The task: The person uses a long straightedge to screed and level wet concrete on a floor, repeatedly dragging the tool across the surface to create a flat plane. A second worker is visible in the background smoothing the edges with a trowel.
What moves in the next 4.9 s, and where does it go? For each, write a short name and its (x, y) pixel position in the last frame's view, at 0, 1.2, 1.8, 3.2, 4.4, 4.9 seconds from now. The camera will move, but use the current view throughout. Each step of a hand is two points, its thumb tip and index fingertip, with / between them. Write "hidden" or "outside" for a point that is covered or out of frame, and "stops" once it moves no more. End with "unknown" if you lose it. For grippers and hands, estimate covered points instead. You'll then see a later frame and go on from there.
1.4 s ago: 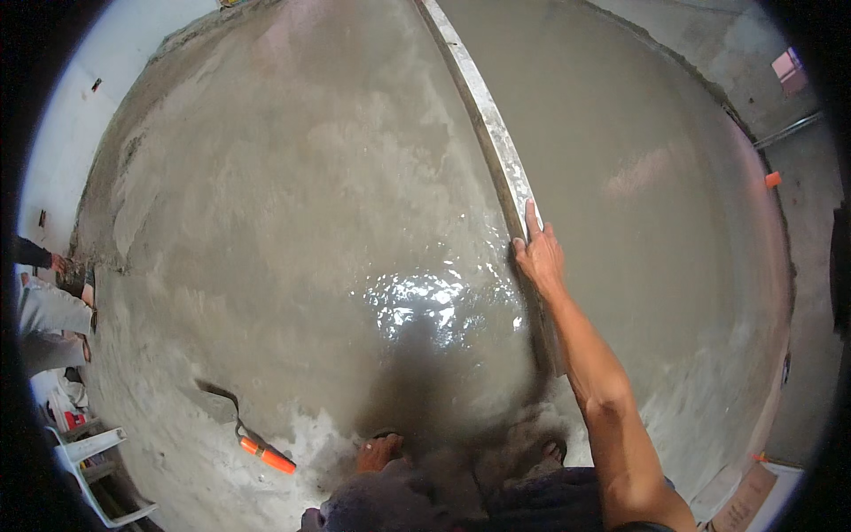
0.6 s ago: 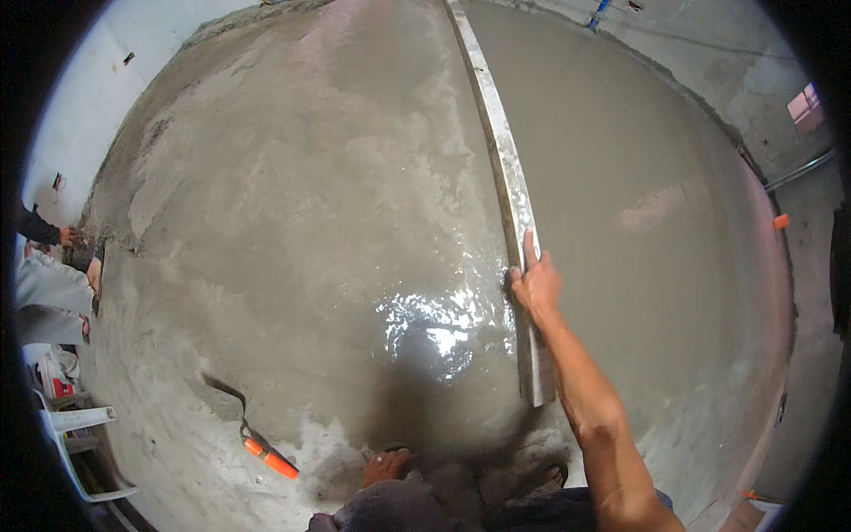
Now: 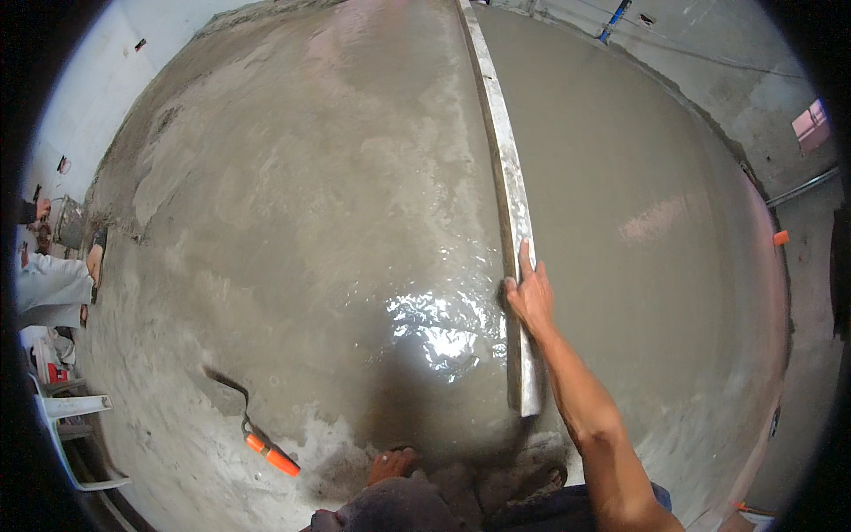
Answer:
orange-handled trowel: (246, 423) (246, 423) (246, 423) (251, 404) (253, 293) (319, 350)
left hand: (415, 475)/(414, 458) (551, 287)/(535, 279) (550, 274)/(533, 272) (259, 443)/(242, 432) (220, 297)/(216, 291) (275, 341)/(265, 327)
right hand: (512, 282)/(531, 242) (511, 382)/(546, 349) (515, 374)/(549, 334) (505, 364)/(541, 324) (498, 362)/(534, 322) (488, 376)/(524, 318)

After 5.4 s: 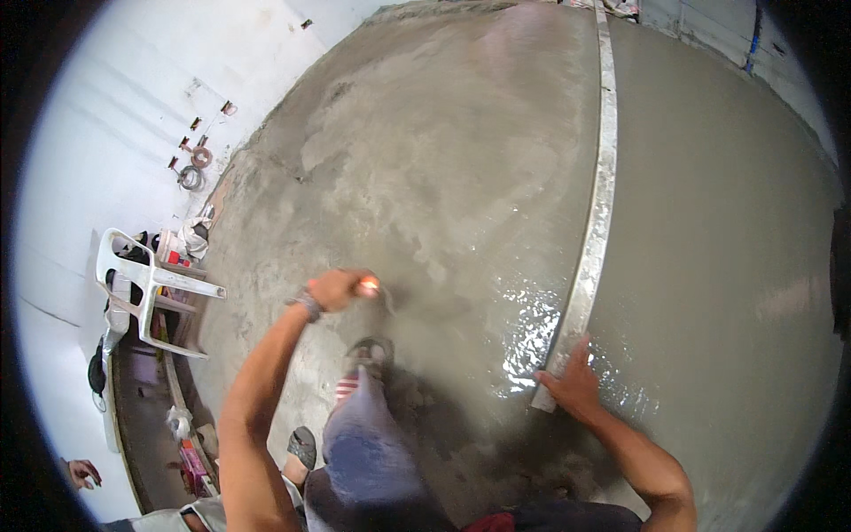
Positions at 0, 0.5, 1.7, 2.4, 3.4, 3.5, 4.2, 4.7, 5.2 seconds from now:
long metal straightedge: (602, 199) (615, 195) (640, 177) (622, 237) (614, 234) (614, 232) (618, 236) (619, 232) (620, 224)
orange-handled trowel: (386, 299) (399, 255) (314, 190) (302, 167) (398, 231) (431, 253) (390, 186) (365, 202) (364, 209)
left hand: (373, 294)/(373, 279) (389, 248)/(394, 246) (299, 178)/(303, 172) (281, 156)/(282, 146) (390, 223)/(394, 213) (426, 232)/(432, 223) (380, 166)/(384, 157) (354, 177)/(363, 172) (350, 184)/(358, 179)
right hand: (540, 376)/(591, 336) (568, 400)/(620, 358) (588, 418)/(634, 371) (566, 399)/(621, 361) (564, 390)/(619, 354) (566, 391)/(620, 354) (567, 396)/(623, 360) stops

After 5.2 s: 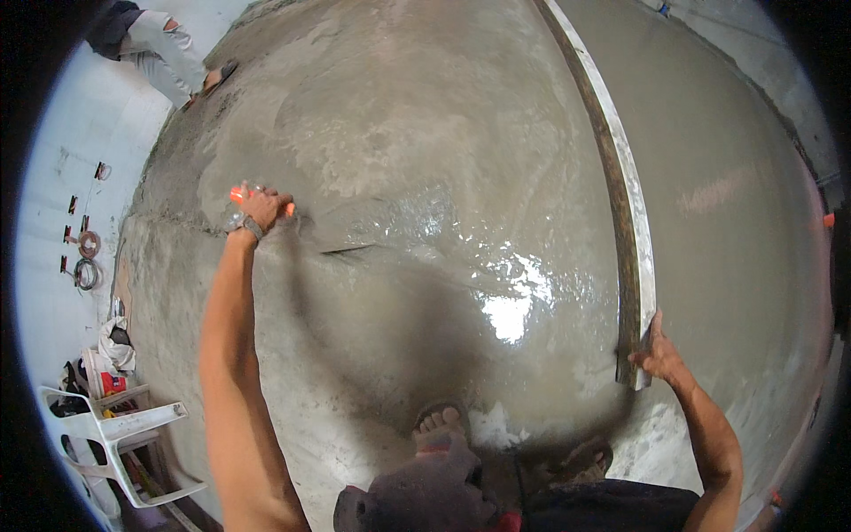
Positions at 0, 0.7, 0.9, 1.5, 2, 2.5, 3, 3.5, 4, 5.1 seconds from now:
long metal straightedge: (626, 186) (624, 193) (626, 199) (630, 219) (633, 223) (632, 217) (631, 214) (630, 196) (621, 160) (622, 140)
orange-handled trowel: (312, 239) (322, 249) (342, 308) (362, 369) (551, 412) (538, 390) (498, 347) (423, 306) (284, 364) (287, 391)
left hand: (280, 211)/(287, 200) (288, 269)/(287, 271) (314, 337)/(323, 339) (336, 390)/(334, 383) (531, 401)/(521, 396) (513, 384)/(507, 375) (475, 350)/(467, 348) (392, 313)/(380, 311) (281, 390)/(269, 390) (339, 440)/(300, 383)
right hand: (634, 360)/(666, 307) (629, 358)/(661, 309) (626, 358)/(659, 310) (624, 357)/(657, 311) (625, 355)/(657, 309) (626, 356)/(658, 308) (627, 357)/(660, 311) (628, 359)/(661, 311) (629, 359)/(663, 312) (617, 264)/(645, 223)

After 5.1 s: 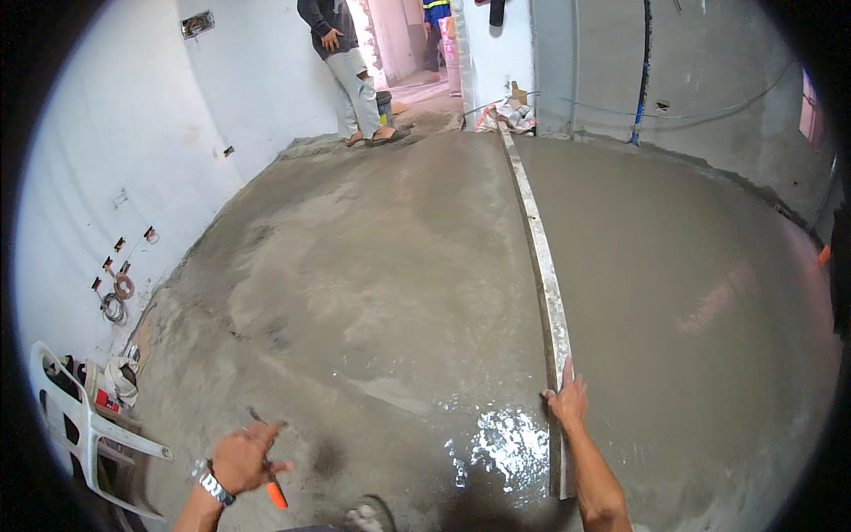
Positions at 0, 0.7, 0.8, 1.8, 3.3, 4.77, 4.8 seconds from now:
long metal straightedge: (551, 293) (554, 300) (552, 298) (556, 299) (579, 337) (583, 346) (583, 345)
orange-handled trowel: (263, 459) (263, 459) (263, 459) (263, 459) (267, 439) (429, 442) (420, 445)
left hand: (290, 468)/(277, 426) outside/(393, 504) outside/(405, 511) (578, 386)/(576, 374) (272, 455)/(259, 456) (371, 442)/(369, 423) (364, 448)/(363, 428)
right hand: (549, 396)/(574, 358) (554, 394)/(571, 355) (552, 386)/(567, 347) (557, 481)/(584, 454) (595, 476)/(620, 442) (587, 470)/(615, 431) (586, 470)/(615, 431)

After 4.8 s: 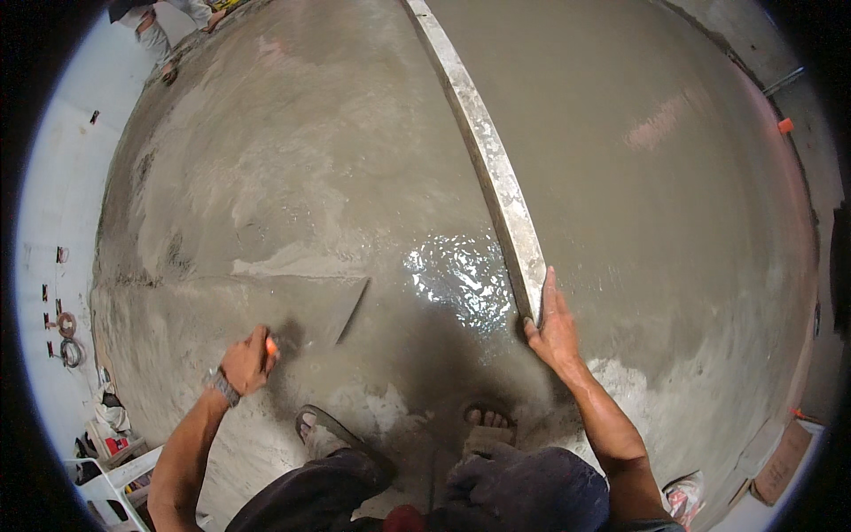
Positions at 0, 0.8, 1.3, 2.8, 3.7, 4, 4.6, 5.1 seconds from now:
long metal straightedge: (492, 160) (485, 132) (469, 109) (460, 112) stops
orange-handled trowel: (311, 339) (267, 398) (261, 365) stops
left hand: (273, 356)/(264, 334) (286, 427)/(278, 428) (461, 208)/(446, 196) (501, 160)/(496, 158) stops
right hand: (532, 322)/(558, 269) (523, 321)/(549, 267) (524, 322)/(547, 267) (512, 333)/(530, 277) (510, 331)/(522, 275) stops

